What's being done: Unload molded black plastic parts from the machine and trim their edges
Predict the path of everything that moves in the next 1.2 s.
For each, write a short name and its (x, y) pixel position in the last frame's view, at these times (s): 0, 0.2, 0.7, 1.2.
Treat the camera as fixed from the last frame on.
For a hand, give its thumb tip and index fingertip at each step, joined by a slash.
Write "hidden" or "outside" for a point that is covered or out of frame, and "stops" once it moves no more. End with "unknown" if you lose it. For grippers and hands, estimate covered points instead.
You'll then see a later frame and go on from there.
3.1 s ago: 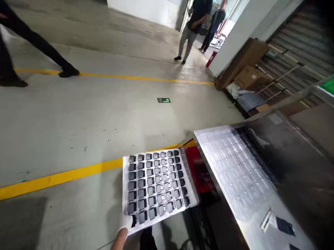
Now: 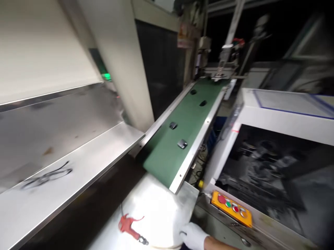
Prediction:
right hand: (178, 238)/(178, 241) (180, 236)/(179, 242) (172, 242)/(173, 245) outside

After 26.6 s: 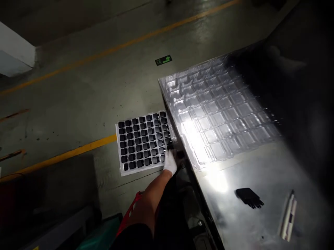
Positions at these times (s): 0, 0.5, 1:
black molded plastic part: (249, 197) (236, 184) outside
left hand: (182, 158)/(179, 151) (253, 219)/(256, 189) unknown

